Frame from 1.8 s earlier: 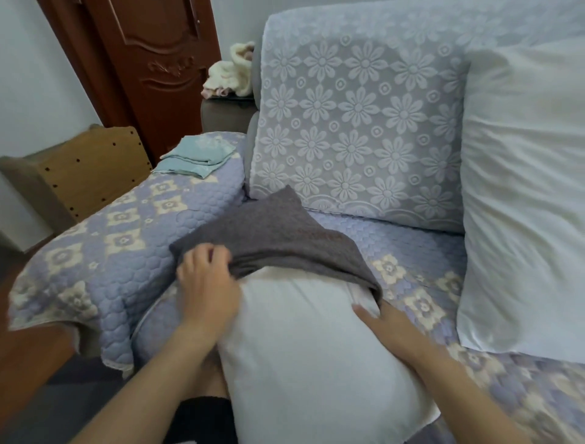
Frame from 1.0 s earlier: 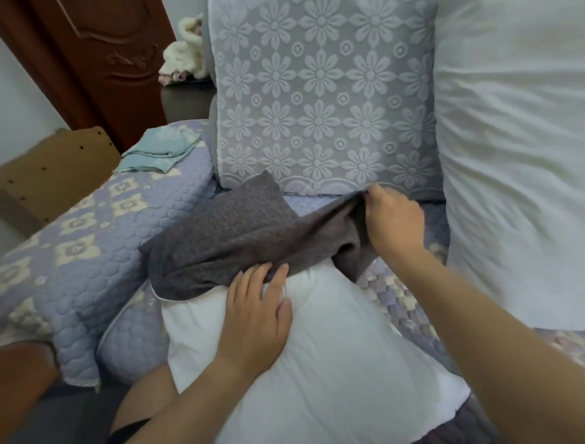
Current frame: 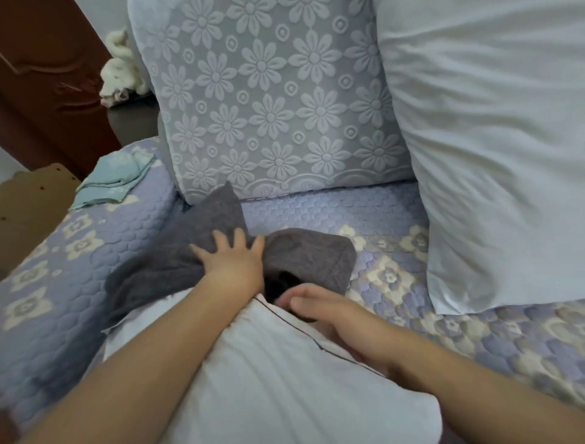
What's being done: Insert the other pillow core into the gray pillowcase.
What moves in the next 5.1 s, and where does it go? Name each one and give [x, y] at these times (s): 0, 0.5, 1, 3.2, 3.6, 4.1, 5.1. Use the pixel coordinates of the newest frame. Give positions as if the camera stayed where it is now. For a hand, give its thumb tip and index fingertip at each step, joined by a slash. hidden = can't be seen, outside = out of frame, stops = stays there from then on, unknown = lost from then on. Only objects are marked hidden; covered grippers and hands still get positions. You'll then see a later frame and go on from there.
gray pillowcase: [218, 227] [278, 156] [327, 169] [314, 167] [276, 161] [294, 170] [266, 185]
white pillow core with red piping: [274, 375] [242, 334] [320, 366] [333, 324] [295, 317] [308, 316] [290, 323]
left hand: [265, 283]/[259, 235] [220, 197]/[226, 168] [294, 233]/[272, 201] [316, 216]/[295, 194] [225, 171]/[207, 141] [272, 195]/[255, 197] [222, 162]/[223, 164]
right hand: [283, 319]/[273, 310] [310, 211]/[312, 163] [309, 220]/[335, 179] [327, 137]/[331, 148] [281, 202]/[281, 179] [317, 144]/[328, 128] [286, 181]/[279, 158]

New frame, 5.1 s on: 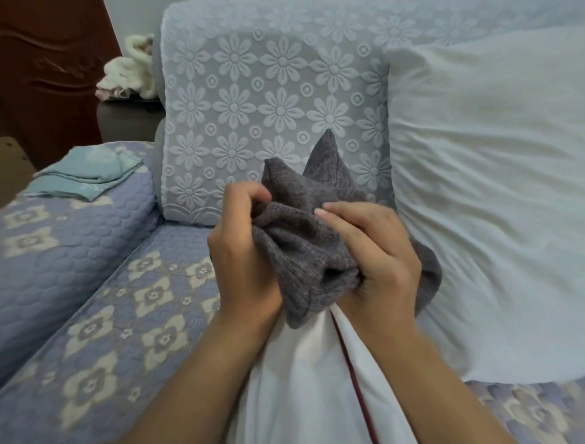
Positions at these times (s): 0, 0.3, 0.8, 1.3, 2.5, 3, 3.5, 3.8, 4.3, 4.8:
gray pillowcase: [311, 233] [332, 229] [335, 237] [341, 243] [198, 246] [187, 226] [60, 277] [94, 274] [108, 256] [88, 306]
white pillow core with red piping: [320, 385] [324, 378] [318, 374] [346, 405] [302, 411] [293, 381] [289, 345] [298, 366] [292, 375] [297, 376]
left hand: [285, 205]/[273, 203] [317, 232]/[300, 211] [309, 235]/[320, 218] [392, 309]/[367, 317] [318, 326]/[319, 306] [290, 280]/[300, 272] [264, 279]/[271, 265] [207, 361]/[251, 312] [207, 296]/[230, 317] [244, 282]/[264, 287]
right hand: [325, 232]/[326, 210] [335, 241]/[347, 224] [337, 243]/[333, 212] [347, 239]/[341, 229] [302, 277]/[286, 268] [333, 334]/[357, 275] [334, 253]/[332, 219] [325, 259]/[312, 236] [289, 282]/[285, 289] [294, 273]/[308, 284]

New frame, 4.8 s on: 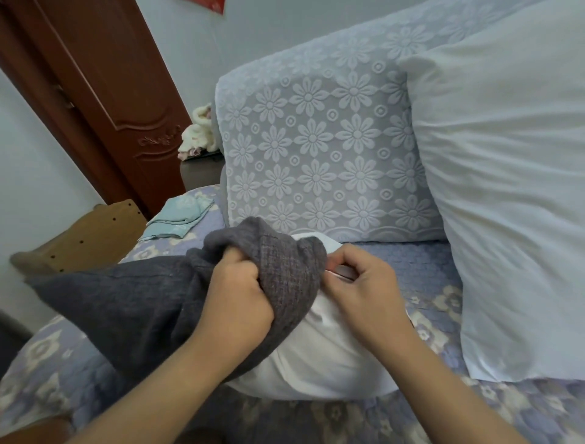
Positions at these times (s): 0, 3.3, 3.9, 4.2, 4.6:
gray pillowcase: [183, 298] [183, 279] [238, 333] [191, 288] [194, 305]
white pillow core with red piping: [320, 348] [327, 354] [330, 354] [332, 356] [337, 367]
left hand: [276, 280]/[288, 282] [267, 254]/[273, 269] [318, 249]/[311, 257] [339, 261]/[330, 256] [339, 300]/[323, 261]
right hand: [315, 272]/[325, 279] [319, 270]/[312, 275] [328, 270]/[321, 276] [340, 236]/[304, 258] [340, 292]/[325, 242]

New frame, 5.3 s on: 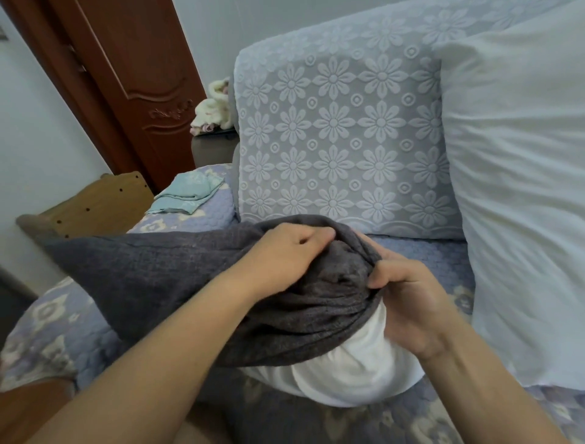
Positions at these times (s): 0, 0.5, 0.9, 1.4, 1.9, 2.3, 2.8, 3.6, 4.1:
gray pillowcase: [201, 275] [215, 285] [218, 284] [219, 283] [218, 289] [220, 292] [219, 292] [198, 274] [197, 254]
white pillow core with red piping: [352, 366] [348, 366] [356, 364] [351, 363] [360, 364] [366, 365] [361, 361] [348, 346] [326, 319]
left hand: [333, 227]/[344, 244] [322, 254]/[340, 261] [335, 251]/[324, 237] [340, 263]/[355, 248] [338, 263]/[319, 236] [347, 272]/[331, 264] [336, 274]/[323, 274] [301, 229]/[292, 245] [270, 191]/[264, 205]
right hand: [364, 283]/[320, 234] [360, 290]/[330, 231] [349, 279]/[349, 209] [354, 278]/[342, 208] [343, 283]/[345, 210] [348, 266]/[341, 217] [360, 238]/[349, 215] [360, 251]/[366, 233] [394, 291]/[387, 265]

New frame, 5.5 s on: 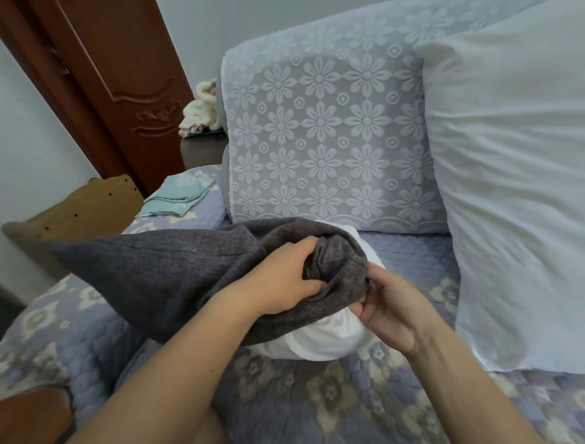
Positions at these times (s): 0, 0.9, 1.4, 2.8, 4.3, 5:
gray pillowcase: [206, 270] [175, 298] [173, 301] [176, 302] [159, 304] [160, 306]
white pillow core with red piping: [320, 331] [326, 349] [327, 339] [328, 334] [317, 311] [313, 308]
left hand: [326, 284]/[326, 252] [305, 288]/[306, 290] [307, 285]/[300, 287] [308, 280]/[310, 258] [250, 250]/[278, 258] [247, 245]/[280, 252]
right hand: [353, 265]/[334, 261] [308, 296]/[306, 290] [311, 292]/[300, 299] [315, 277]/[314, 280] [305, 280]/[298, 266] [304, 284]/[294, 279]

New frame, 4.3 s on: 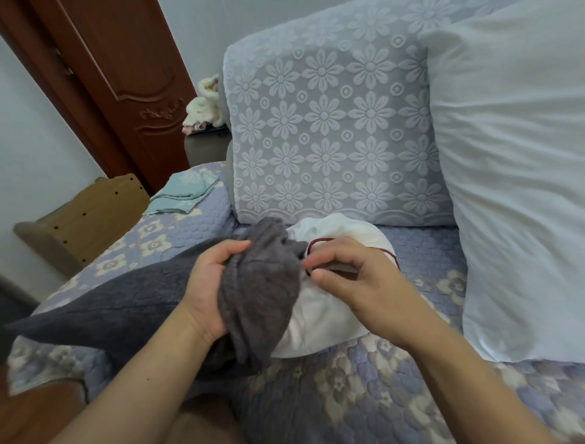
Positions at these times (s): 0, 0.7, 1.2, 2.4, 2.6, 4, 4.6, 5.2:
gray pillowcase: [169, 298] [170, 300] [178, 295] [203, 307] [195, 303] [169, 341] [176, 349] [179, 354]
white pillow core with red piping: [324, 302] [320, 300] [331, 304] [336, 230] [333, 240] [335, 273] [324, 287] [323, 272]
left hand: [257, 243]/[284, 251] [254, 239]/[286, 246] [277, 286]/[303, 268] [311, 296]/[319, 267] [301, 280]/[319, 251] [317, 284]/[326, 296] [276, 287]/[314, 292] [318, 308]/[329, 302]
right hand: [312, 272]/[304, 258] [311, 276]/[300, 272] [328, 247]/[304, 266] [332, 257]/[339, 265] [324, 259]/[344, 280] [301, 344]/[297, 348] [338, 294]/[326, 260] [338, 295]/[336, 296]

